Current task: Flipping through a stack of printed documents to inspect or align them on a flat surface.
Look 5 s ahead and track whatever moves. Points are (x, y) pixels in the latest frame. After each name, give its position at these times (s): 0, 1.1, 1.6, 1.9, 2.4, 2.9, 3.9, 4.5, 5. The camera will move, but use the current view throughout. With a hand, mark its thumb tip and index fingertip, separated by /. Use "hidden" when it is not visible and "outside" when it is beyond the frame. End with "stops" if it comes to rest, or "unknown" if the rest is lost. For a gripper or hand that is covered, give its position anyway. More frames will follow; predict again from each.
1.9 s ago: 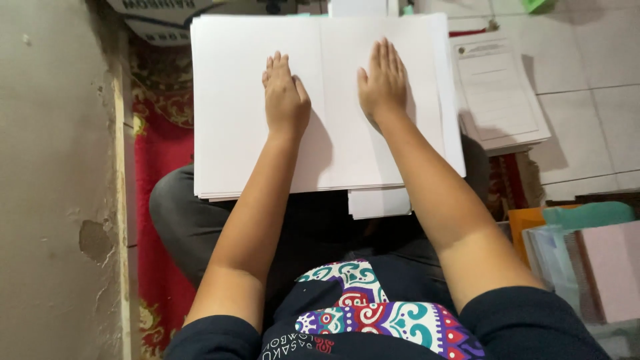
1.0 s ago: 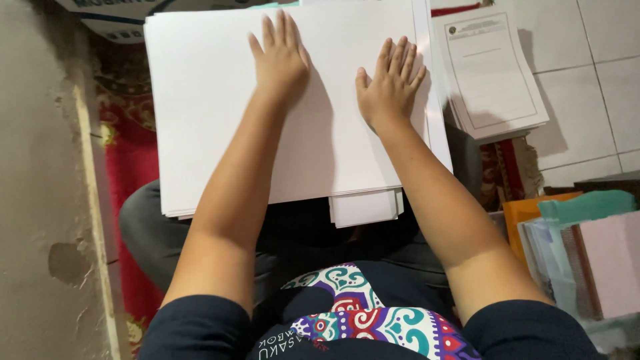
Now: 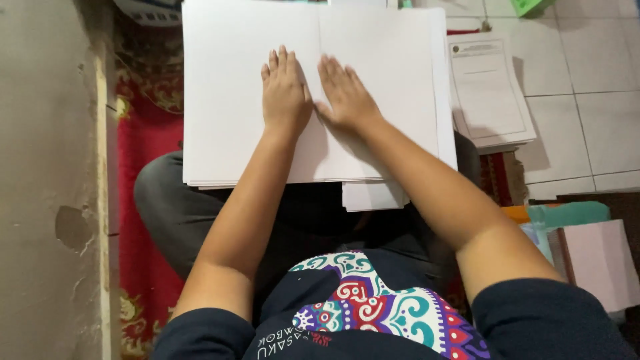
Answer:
white paper folder with printed cover: (487, 88) (487, 88) (487, 88) (487, 88) (522, 89) (512, 102) (507, 71) (503, 74) (509, 66)
left hand: (301, 86)/(291, 56) (366, 98)/(365, 71) (343, 64)/(336, 35) (343, 60)/(339, 29) (344, 61)/(344, 31) (343, 62)/(342, 32) (341, 59)/(342, 29) (345, 63)/(342, 30) (343, 65)/(342, 33)
right hand: (318, 103)/(323, 64) (406, 87)/(429, 61) (463, 140)/(456, 138) (500, 138)/(498, 129) (475, 146)/(485, 135) (514, 119)/(516, 122) (455, 121)/(479, 112) (460, 128)/(481, 118) (488, 119)/(489, 122)

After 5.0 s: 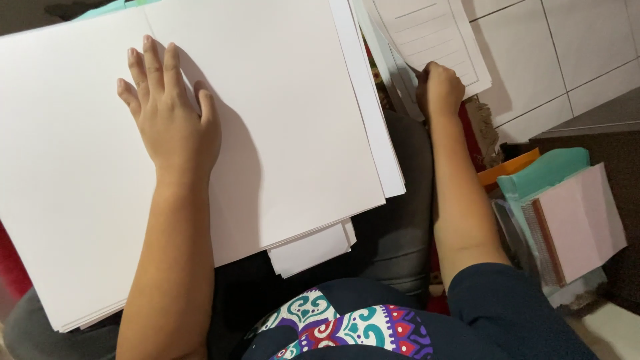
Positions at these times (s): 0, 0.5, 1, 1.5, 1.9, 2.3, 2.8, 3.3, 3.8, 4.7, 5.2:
white paper folder with printed cover: (430, 35) (498, 41) (208, 251) (221, 191) (220, 199) (227, 202) (218, 205) (194, 178) (80, 333) (160, 172) (158, 205)
left hand: (197, 94)/(172, 47) (201, 92)/(211, 70) (227, 113)/(202, 69) (198, 153)/(146, 96) (230, 175)/(197, 108) (227, 168)/(196, 106) (228, 169)/(197, 107) (208, 150)/(197, 103) outside (159, 123)/(132, 81) (175, 129)/(130, 89)
right hand: (425, 77)/(426, 80) (505, 38)/(503, 41) (309, 202)/(319, 177) (358, 155)/(375, 102) (352, 145)/(363, 96) (346, 145)/(363, 95) (357, 113)/(358, 89) (230, 163)/(216, 129) (210, 191)/(198, 144) (145, 77)/(130, 20) (274, 148)/(275, 106)

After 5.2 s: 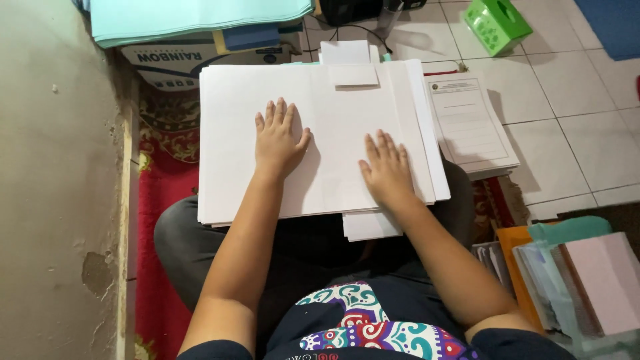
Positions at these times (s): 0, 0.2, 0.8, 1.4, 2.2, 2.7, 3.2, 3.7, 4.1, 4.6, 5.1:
left hand: (309, 131)/(292, 107) (309, 131)/(293, 106) (315, 136)/(293, 103) (313, 129)/(292, 105) (312, 131)/(292, 106) (311, 132)/(293, 107) (310, 133)/(293, 105) (308, 130)/(291, 104) (305, 127)/(290, 104) (293, 128)/(284, 107) (293, 130)/(281, 107)
right hand: (361, 164)/(368, 137) (397, 162)/(403, 141) (389, 86)/(401, 64) (390, 188)/(389, 140) (330, 182)/(330, 149) (345, 109)/(363, 81) (341, 79)/(353, 60) (355, 77)/(369, 56) (378, 146)/(396, 120) (301, 116)/(305, 85) (391, 112)/(405, 90)

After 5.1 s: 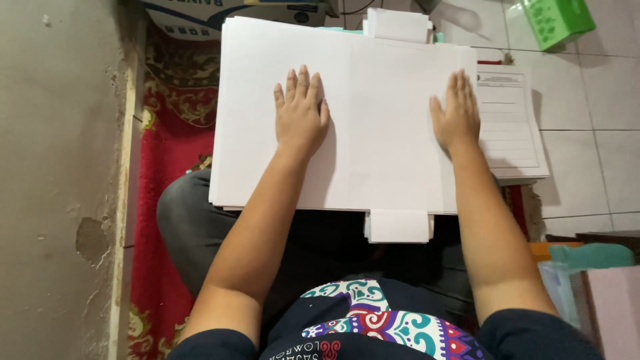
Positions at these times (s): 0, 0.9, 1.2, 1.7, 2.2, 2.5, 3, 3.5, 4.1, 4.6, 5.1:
white paper folder with printed cover: (507, 122) (507, 122) (507, 122) (507, 122) (505, 126) (504, 128) (510, 124) (550, 113) (427, 105) (421, 105) (420, 125)
left hand: (323, 103)/(314, 74) (367, 65)/(354, 36) (385, 114)/(373, 82) (382, 115)/(371, 84) (382, 116)/(371, 86) (380, 116)/(372, 86) (379, 115)/(372, 84) (380, 116)/(373, 85) (379, 102)/(377, 77) (375, 97)/(359, 59) (371, 150)/(364, 105)
right hand: (434, 97)/(455, 73) (431, 138)/(454, 109) (432, 139)/(454, 112) (468, 178)/(469, 158) (466, 156)/(485, 149) (469, 156)/(489, 151) (483, 154)/(487, 155) (567, 132)/(563, 134) (411, 172)/(415, 165) (471, 160)/(482, 140) (473, 167)/(484, 138)

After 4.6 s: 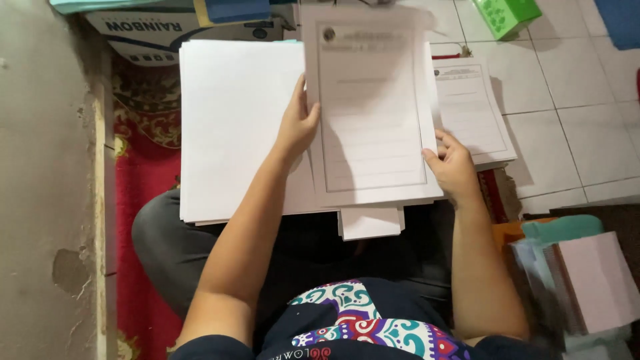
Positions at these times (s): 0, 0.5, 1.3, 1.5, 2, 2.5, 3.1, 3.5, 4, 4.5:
white paper folder with printed cover: (372, 108) (373, 127) (375, 126) (375, 127) (374, 127) (344, 121) (314, 135) (307, 131) (314, 128) (314, 134)
left hand: (324, 106)/(305, 74) (328, 156)/(316, 115) (325, 158)/(317, 118) (325, 159)/(317, 118) (326, 160)/(317, 118) (300, 146)/(298, 113) (297, 128)/(283, 103) (293, 118)/(283, 96) (297, 122)/(289, 96) (318, 134)/(313, 111)
right hand: (427, 152)/(435, 133) (430, 159)/(436, 130) (427, 154)/(438, 133) (427, 151)/(437, 132) (424, 148)/(427, 127) (339, 172)/(334, 143) (318, 181)/(316, 149) (299, 110)/(298, 78) (335, 142)/(346, 111) (397, 150)/(420, 127)

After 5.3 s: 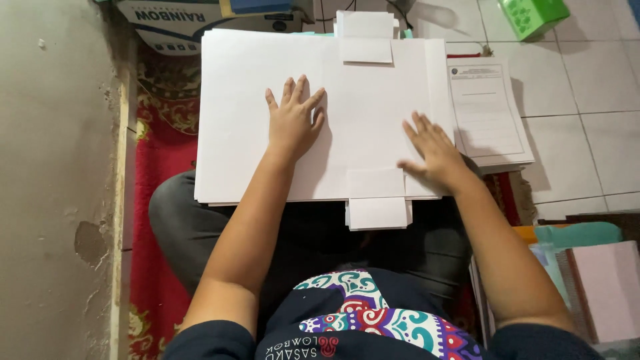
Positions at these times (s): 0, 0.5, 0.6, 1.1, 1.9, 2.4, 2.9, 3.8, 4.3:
left hand: (322, 110)/(324, 88) (321, 109)/(318, 86) (321, 109)/(318, 86) (319, 112)/(318, 89) (319, 112)/(314, 84) (323, 110)/(311, 81) (343, 79)/(327, 53) (321, 110)/(312, 81) (330, 105)/(311, 78)

